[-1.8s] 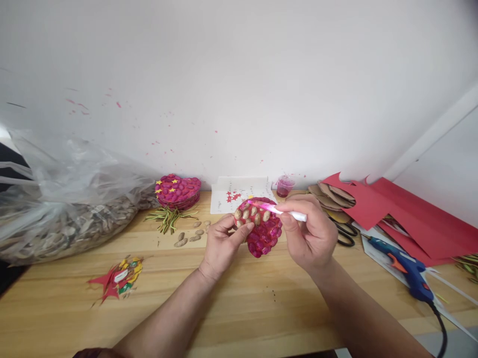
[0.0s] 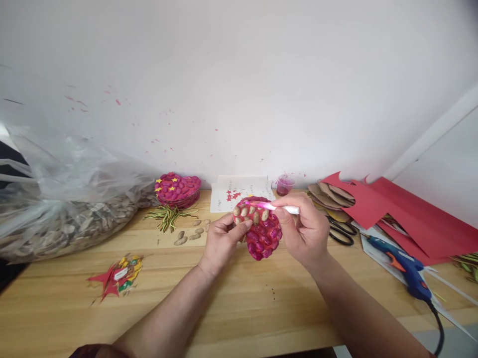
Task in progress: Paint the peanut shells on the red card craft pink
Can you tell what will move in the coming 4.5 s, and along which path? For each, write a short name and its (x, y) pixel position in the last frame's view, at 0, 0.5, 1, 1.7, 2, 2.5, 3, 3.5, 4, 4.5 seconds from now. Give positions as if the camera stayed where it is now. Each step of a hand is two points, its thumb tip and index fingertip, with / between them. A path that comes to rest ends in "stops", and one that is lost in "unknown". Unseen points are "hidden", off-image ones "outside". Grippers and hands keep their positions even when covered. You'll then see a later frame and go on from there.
white paintbrush with pink tip: (271, 207) (269, 208) (272, 207) (276, 206) (275, 205) (271, 205) (273, 201) (274, 202) (304, 172) (287, 179)
left hand: (255, 222)/(249, 231) (255, 222)/(248, 230) (254, 222)/(248, 230) (255, 222)/(249, 230) (256, 224)/(251, 228) (255, 223)/(251, 228) (256, 223)/(253, 226) (257, 225)/(255, 226) (256, 221)/(253, 221) (256, 222)/(252, 222)
right hand: (279, 209)/(274, 206) (277, 211)/(272, 208) (278, 211)/(273, 209) (280, 209)/(276, 206) (281, 208)/(276, 205) (278, 207)/(273, 206) (280, 200)/(276, 200) (281, 198)/(277, 199) (307, 168)/(305, 171) (284, 176)/(287, 181)

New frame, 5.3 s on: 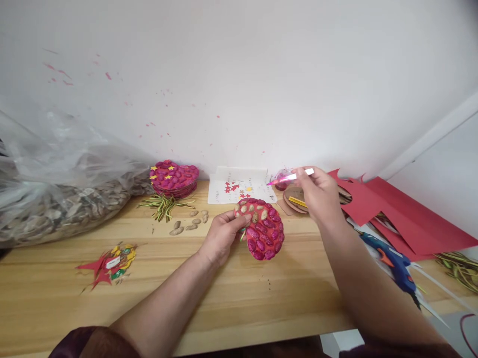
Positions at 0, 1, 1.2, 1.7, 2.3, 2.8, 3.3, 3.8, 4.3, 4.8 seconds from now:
round red card craft with peanut shells: (261, 228) (264, 236) (264, 237) (265, 236) (265, 237) (265, 238) (265, 239) (264, 240) (260, 243) (262, 245)
white paintbrush with pink tip: (291, 177) (267, 208) (268, 208) (271, 207) (269, 207) (270, 208) (273, 206) (274, 205) stops
left hand: (257, 216)/(254, 218) (262, 222)/(254, 230) (261, 221)/(253, 228) (262, 221)/(254, 228) (261, 220)/(255, 227) (261, 221)/(257, 225) (261, 221)/(257, 226) (261, 223)/(258, 225) stops
right hand: (297, 168)/(292, 174) (272, 207)/(268, 207) (272, 208)/(268, 209) (274, 207)/(270, 207) (275, 206)/(271, 207) (275, 206)/(271, 209) (279, 203)/(275, 206) stops

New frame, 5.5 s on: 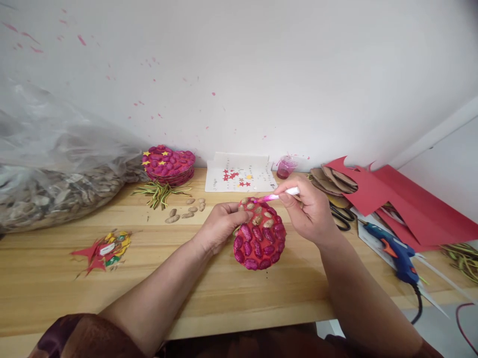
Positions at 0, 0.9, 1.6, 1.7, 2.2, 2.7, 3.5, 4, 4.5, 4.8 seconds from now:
white paintbrush with pink tip: (276, 196) (281, 191) (281, 191) (281, 190) (284, 188) (283, 188) (273, 194) stops
left hand: (260, 215)/(257, 214) (255, 211)/(253, 212) (255, 210)/(249, 213) (255, 210)/(248, 213) (255, 211)/(249, 213) (256, 211)/(252, 211) stops
right hand: (280, 193)/(277, 197) (286, 188)/(282, 191) (289, 186)/(283, 187) (288, 187)/(283, 188) (290, 185)/(284, 186) (288, 186)/(283, 187) (277, 193)/(273, 196) stops

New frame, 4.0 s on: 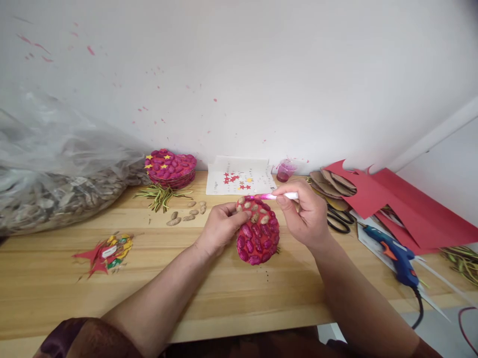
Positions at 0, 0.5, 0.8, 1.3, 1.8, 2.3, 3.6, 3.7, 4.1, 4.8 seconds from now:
round red card craft with peanut shells: (258, 231) (257, 230) (259, 230) (258, 228) (259, 229) (257, 226) (258, 219) (259, 219) (260, 218) (259, 212)
white paintbrush with pink tip: (275, 197) (273, 197) (273, 198) (276, 194) (274, 197) (275, 196) (296, 180) stops
left hand: (256, 213)/(255, 213) (257, 212)/(255, 213) (257, 211)/(255, 211) (256, 211)/(254, 209) (257, 211)/(254, 211) (257, 214)/(251, 222) (247, 201)/(249, 208) (245, 201)/(249, 208) stops
right hand: (279, 196)/(275, 198) (279, 196)/(274, 198) (280, 196)/(274, 197) (280, 195)/(276, 196) (281, 195)/(277, 197) (282, 197)/(277, 197) (305, 175)/(300, 178) stops

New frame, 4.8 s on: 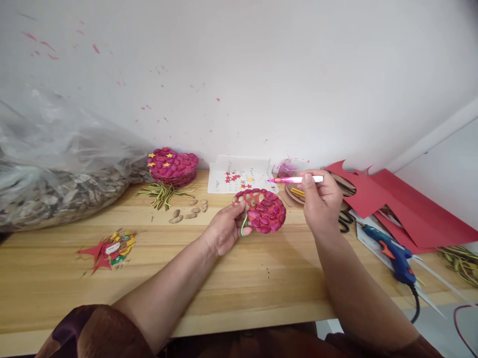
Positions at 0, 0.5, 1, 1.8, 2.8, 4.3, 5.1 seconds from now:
white paintbrush with pink tip: (296, 180) (297, 179) (312, 152) (293, 159) (303, 157) (282, 202) (284, 209)
left hand: (246, 203)/(250, 206) (252, 206)/(254, 209) (259, 206)/(253, 210) (260, 210)/(253, 210) (261, 210)/(253, 210) (260, 210)/(256, 214) (257, 206)/(249, 215)
right hand: (306, 172)/(300, 177) (307, 173)/(301, 177) (314, 148)/(312, 152) (293, 156)/(293, 161) (309, 150)/(305, 155) (287, 206)/(283, 202) (287, 214)/(285, 208)

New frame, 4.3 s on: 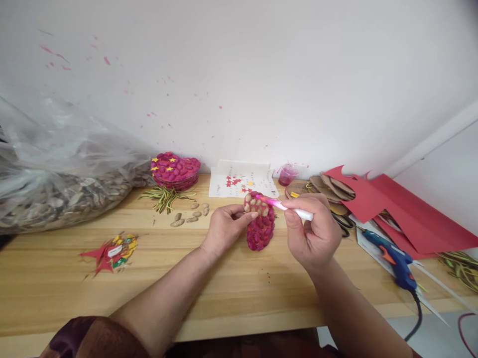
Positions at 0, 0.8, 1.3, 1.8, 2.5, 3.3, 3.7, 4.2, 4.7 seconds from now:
round red card craft with peanut shells: (260, 221) (258, 208) (259, 203) (259, 199) (258, 197) (259, 198) (260, 198) (261, 200) (261, 203)
white paintbrush with pink tip: (282, 206) (284, 213) (278, 218) (277, 220) (272, 224) (276, 223) (283, 220) (286, 217) (290, 211)
left hand: (261, 214)/(257, 218) (258, 210)/(250, 219) (257, 210)/(255, 220) (253, 209)/(253, 215) (250, 209)/(252, 212) (253, 209)/(254, 212) stops
right hand: (287, 210)/(283, 206) (287, 218)/(285, 212) (283, 225)/(279, 221) (283, 227)/(276, 225) (279, 230)/(271, 231) (284, 231)/(274, 230) (291, 226)/(282, 224) (294, 223)/(286, 223) (296, 218)/(292, 215)

